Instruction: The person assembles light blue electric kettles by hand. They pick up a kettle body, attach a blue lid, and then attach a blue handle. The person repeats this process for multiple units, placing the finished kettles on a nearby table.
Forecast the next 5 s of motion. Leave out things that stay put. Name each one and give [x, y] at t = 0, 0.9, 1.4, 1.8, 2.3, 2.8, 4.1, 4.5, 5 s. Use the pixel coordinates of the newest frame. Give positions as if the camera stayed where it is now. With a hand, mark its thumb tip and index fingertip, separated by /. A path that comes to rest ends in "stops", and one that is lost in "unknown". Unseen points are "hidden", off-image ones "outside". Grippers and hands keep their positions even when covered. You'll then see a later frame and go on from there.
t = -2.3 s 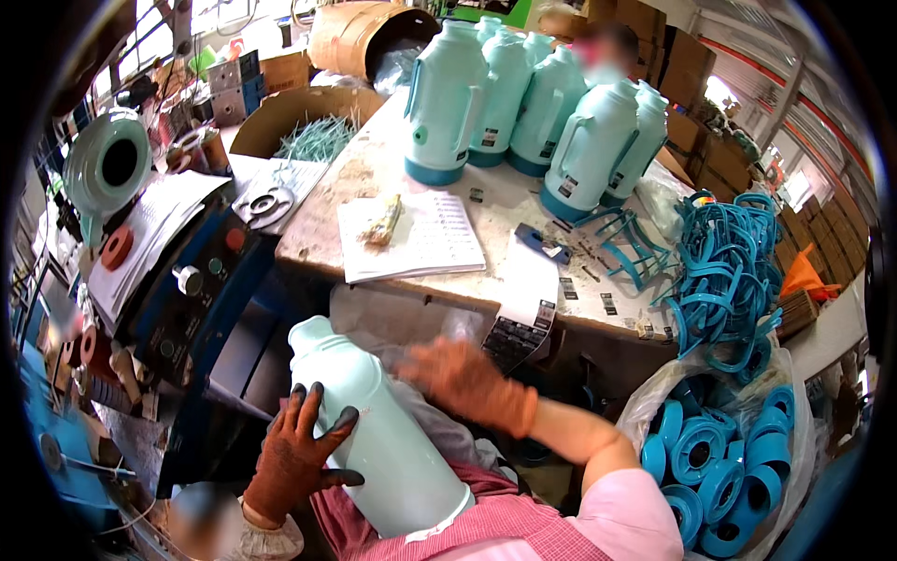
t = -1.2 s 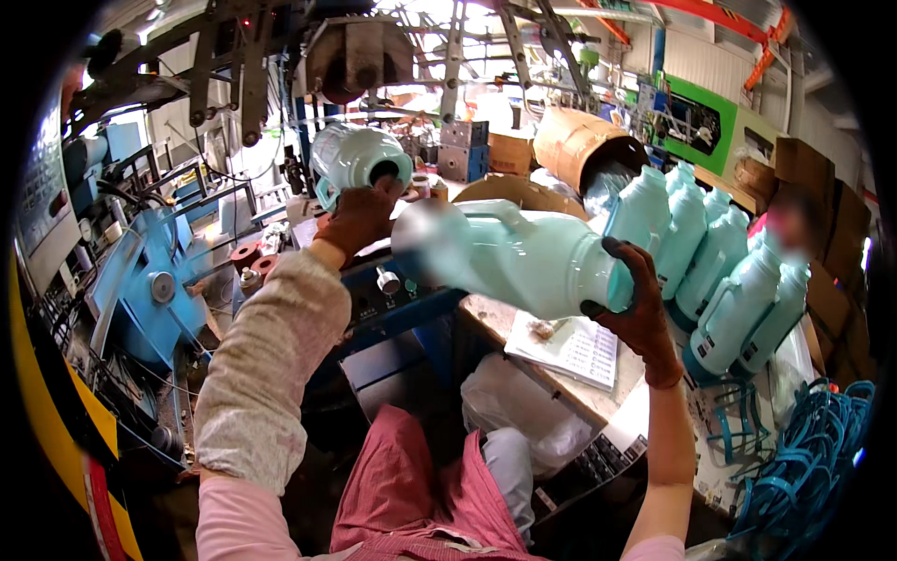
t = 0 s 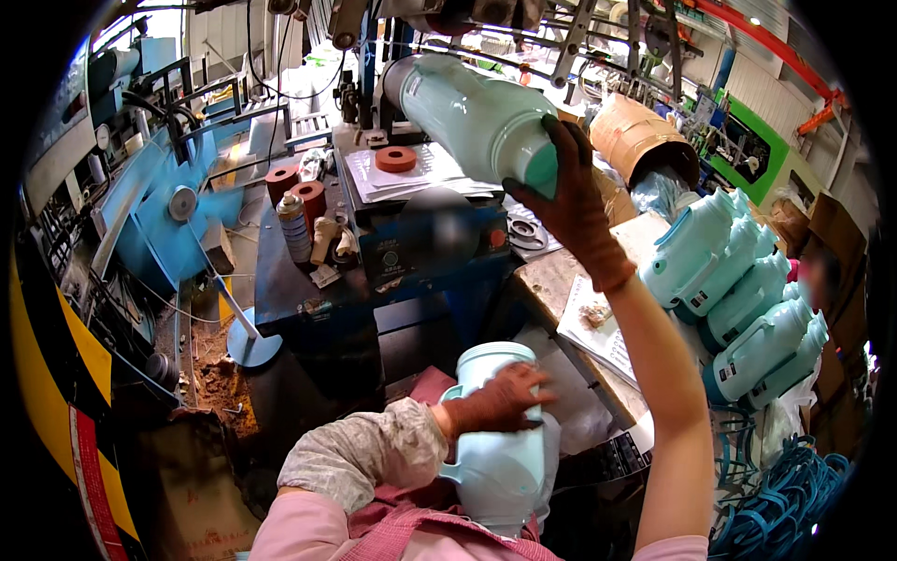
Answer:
light blue kettle body with yellow print: [474, 121] [489, 130] [495, 135] stops
light blue kettle body with pink print: [500, 438] [456, 408] [456, 408] [492, 439] [511, 464] [515, 459] [512, 445] [498, 452] [471, 435]
round blue lid: hidden hidden outside [606, 365] [562, 346] [568, 349] [554, 324] [553, 337] [510, 340]
left hand: [535, 422]/[555, 396] [486, 271]/[489, 260] [472, 292]/[476, 282] [540, 346]/[538, 287] [507, 384]/[532, 291] [513, 397]/[555, 296] [510, 372]/[526, 289] [523, 377]/[546, 310] [481, 381]/[489, 316]
right hand: [514, 185]/[552, 119] [687, 501]/[703, 492] outside [647, 359]/[625, 346] [617, 363]/[616, 330] [610, 354]/[617, 357] [609, 342]/[599, 311] [554, 391]/[594, 324] [556, 334]/[541, 310]

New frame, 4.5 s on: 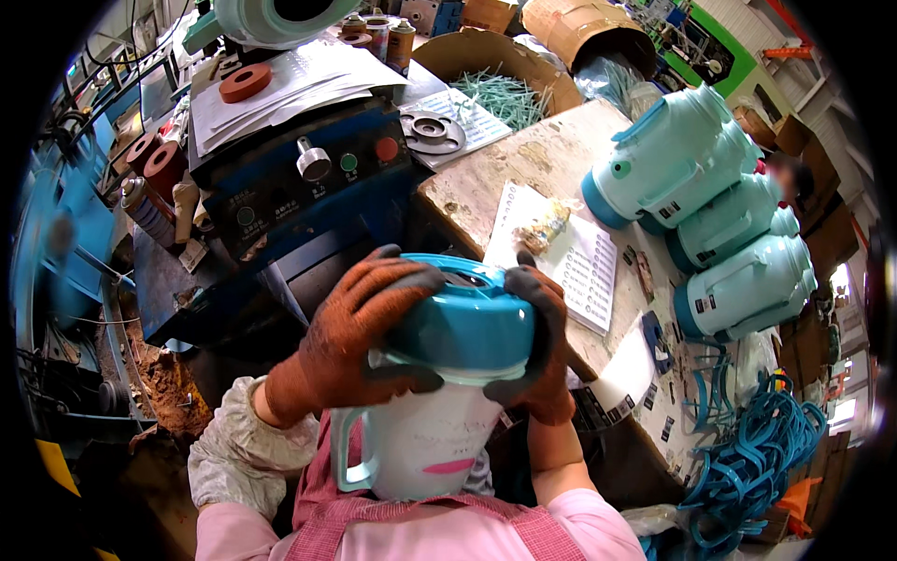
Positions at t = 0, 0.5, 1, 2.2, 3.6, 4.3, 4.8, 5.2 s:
light blue kettle body with pink print: [428, 428] [390, 416] [360, 430] [374, 427] [425, 529] [425, 529] [399, 527] [408, 516]
round blue lid: [455, 316] [378, 314] [327, 338] [336, 312] hidden hidden hidden hidden
blue U-shaped handle: hidden hidden hidden hidden [636, 299] [511, 373] [448, 377] [429, 365]
left hand: [417, 382]/[432, 281] [355, 401]/[343, 303] [326, 428]/[286, 344] [357, 368]/[343, 299] [438, 416]/[469, 345] [426, 471]/[421, 403] [367, 494]/[373, 470] [357, 462]/[366, 449]
right hand: [469, 389]/[524, 286] [460, 310]/[433, 269] [417, 281]/[362, 298] [362, 303]/[365, 274] [654, 436]/[652, 405] [576, 449]/[539, 455] [478, 492]/[488, 434] [487, 467]/[474, 435]

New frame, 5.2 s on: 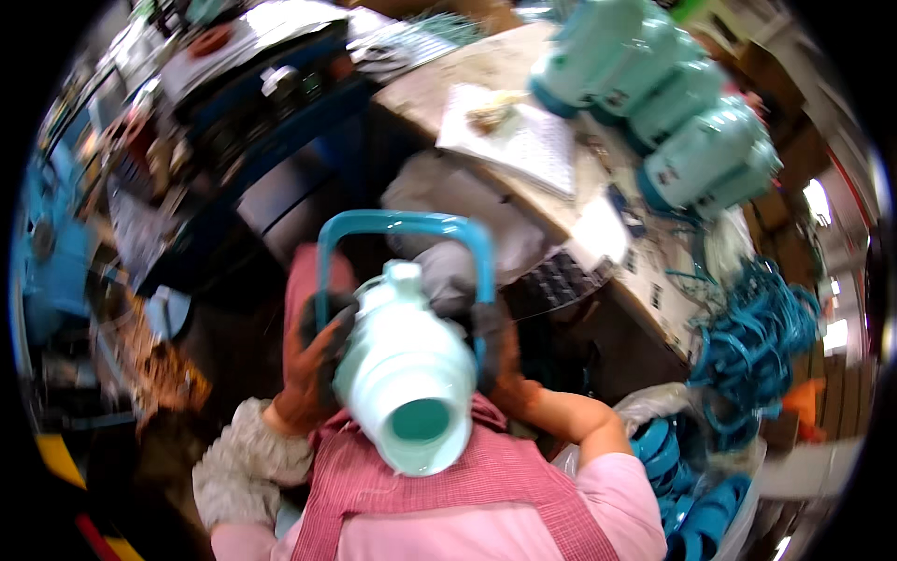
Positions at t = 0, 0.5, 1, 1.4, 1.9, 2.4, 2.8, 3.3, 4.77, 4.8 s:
light blue kettle body with pink print: [406, 367] [404, 303] [666, 111] [680, 111] [700, 140] [718, 170] stops
plain light blue kettle body: hidden hidden hidden hidden [303, 538] [221, 440] [305, 231] [251, 256] [375, 318] [377, 315]
round blue lid: hidden hidden [576, 194] [626, 148] [653, 174] [676, 200] stops
blue U-shaped handle: [406, 222] [363, 111] [653, 91] [673, 116] [692, 144] [706, 167] stops
left hand: [346, 317]/[355, 306] [238, 266]/[256, 233] [307, 238]/[322, 211] [246, 400]/[244, 395] [307, 513]/[266, 507] [260, 457]/[233, 443] [176, 312]/[157, 271] [146, 237]/[141, 200] [339, 189]/[343, 182] [338, 185]/[342, 181]
right hand: [479, 309]/[461, 284] [500, 243]/[466, 200] [711, 170]/[700, 171] [672, 109]/[682, 114] [547, 141]/[555, 118] [302, 417]/[251, 392] [453, 248]/[441, 237] [374, 287]/[384, 244] [607, 275]/[617, 261] [607, 275]/[618, 261]

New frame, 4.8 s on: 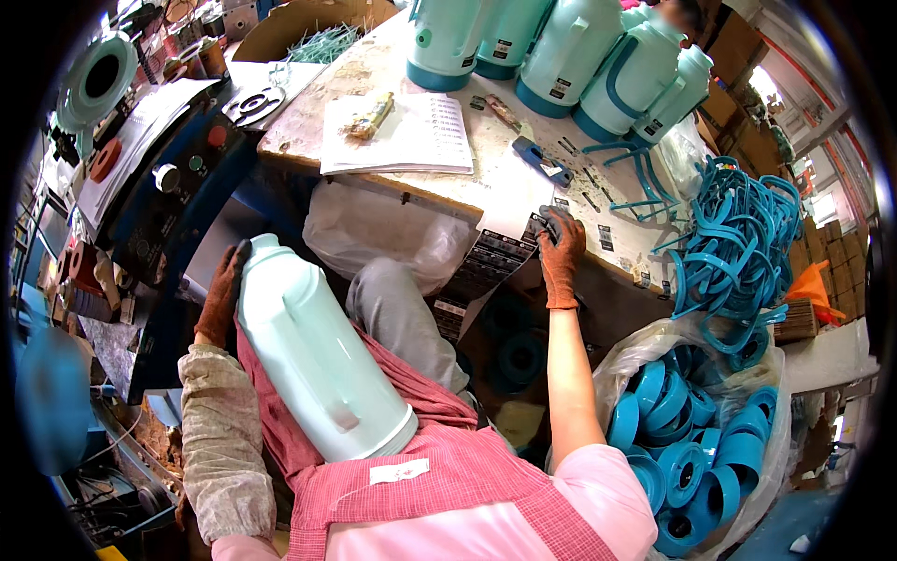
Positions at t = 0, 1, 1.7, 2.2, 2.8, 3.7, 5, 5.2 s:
plain light blue kettle body: [322, 353] [318, 361] [311, 362] [314, 360] [231, 302] [315, 337] [341, 320] [342, 305]
small black label sticker: [534, 227] [542, 230] [363, 416] [360, 417] [315, 353] hidden hidden hidden
small white ring: hidden hidden hidden hidden hidden [380, 259] [381, 357] hidden
left hand: [242, 251]/[250, 243] [229, 270]/[247, 264] [219, 273]/[236, 263] [223, 274]/[235, 262] [132, 273]/[136, 275] [351, 364]/[293, 255] [353, 374]/[373, 316] [317, 346]/[331, 296]
right hand: [543, 232]/[549, 214] [548, 231]/[554, 216] [372, 407]/[352, 387] [366, 412]/[346, 368] [403, 232]/[401, 219] [393, 284]/[389, 267] [413, 370]/[389, 363] [451, 102]/[450, 101]

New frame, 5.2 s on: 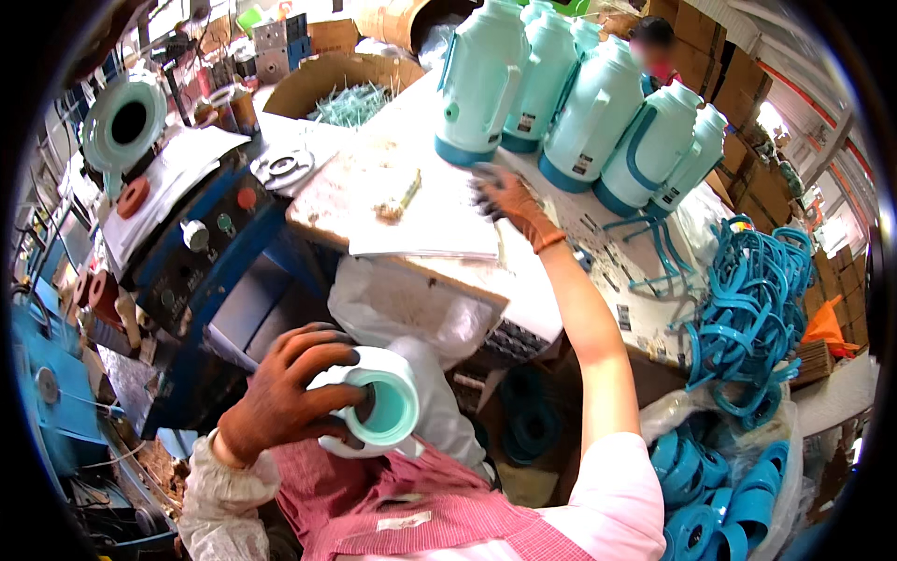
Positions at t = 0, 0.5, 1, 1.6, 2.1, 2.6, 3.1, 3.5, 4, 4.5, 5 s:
light blue kettle body with yellow print: [123, 126] [123, 126] [123, 126] [123, 126] [123, 126] [123, 126] [123, 126] [125, 126] [216, 227] [372, 401] [366, 395]
plain light blue kettle body: [371, 400] [307, 368] [359, 415] [336, 402] [334, 407] [332, 403] [351, 407] [372, 365] [285, 56] [114, 136] [126, 120]
small clear logo sticker: hidden hidden hidden [414, 205] [318, 393] [328, 389] hidden hidden hidden hidden hidden
left hand: [345, 434]/[362, 394] [212, 255]/[212, 249] [322, 295]/[316, 281] [310, 393]/[303, 337] [326, 466]/[289, 376] [321, 461]/[315, 389] [351, 441]/[377, 383] [164, 188]/[159, 145] [292, 362]/[284, 331] [438, 459]/[461, 438] [249, 247]/[246, 217]
right hand: [474, 185]/[473, 182] [508, 207]/[522, 181] [463, 226]/[462, 206] [436, 228]/[415, 208] [365, 426]/[339, 397] [381, 420]/[351, 392] [348, 252]/[337, 225] [349, 241]/[323, 212] [378, 56]/[408, 0] [147, 183]/[116, 130] [169, 207]/[154, 162]

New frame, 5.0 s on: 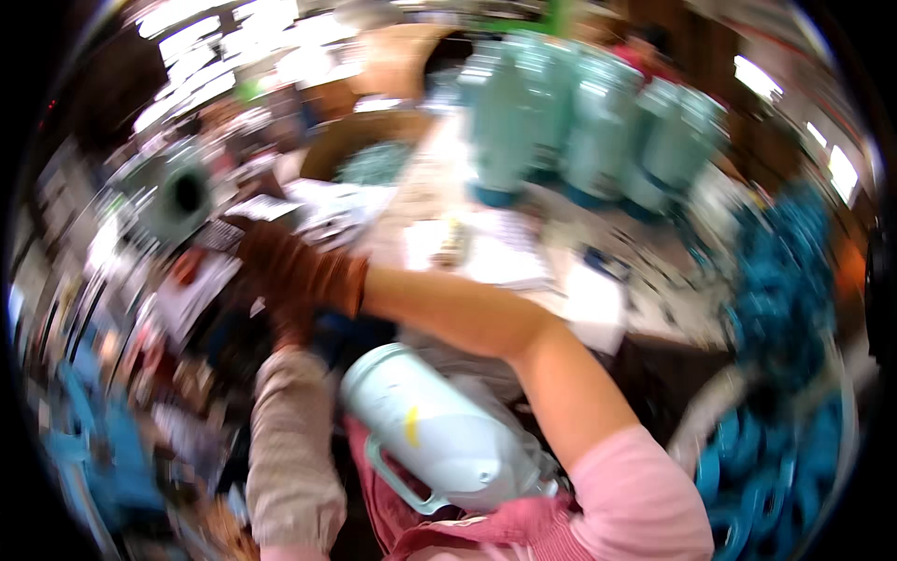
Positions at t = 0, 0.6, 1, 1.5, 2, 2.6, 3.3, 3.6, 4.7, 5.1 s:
light blue kettle body with yellow print: [442, 428] [442, 428] [428, 451] [446, 439] [459, 445] [456, 434] [457, 469] [450, 469] [404, 466] [398, 466]
round blue lid: hidden [755, 416] [749, 340] [411, 350] [391, 354] [392, 346] [390, 371] [386, 383] [337, 393] [332, 399]
left hand: [307, 310]/[299, 282] [328, 386]/[334, 380] [353, 366]/[355, 348] [372, 384]/[343, 314] [376, 449]/[333, 322] [374, 438]/[337, 324] [397, 451]/[362, 362] [400, 444]/[361, 367] [348, 430]/[307, 383] [333, 448]/[292, 398]
right hand: [237, 278]/[217, 237] [744, 429]/[765, 415] [763, 347]/[775, 322] [436, 275]/[414, 274] [486, 328]/[439, 308] [473, 313]/[436, 304] [444, 429]/[420, 327] [433, 427]/[408, 340] [358, 352]/[346, 344] [355, 349]/[336, 357]

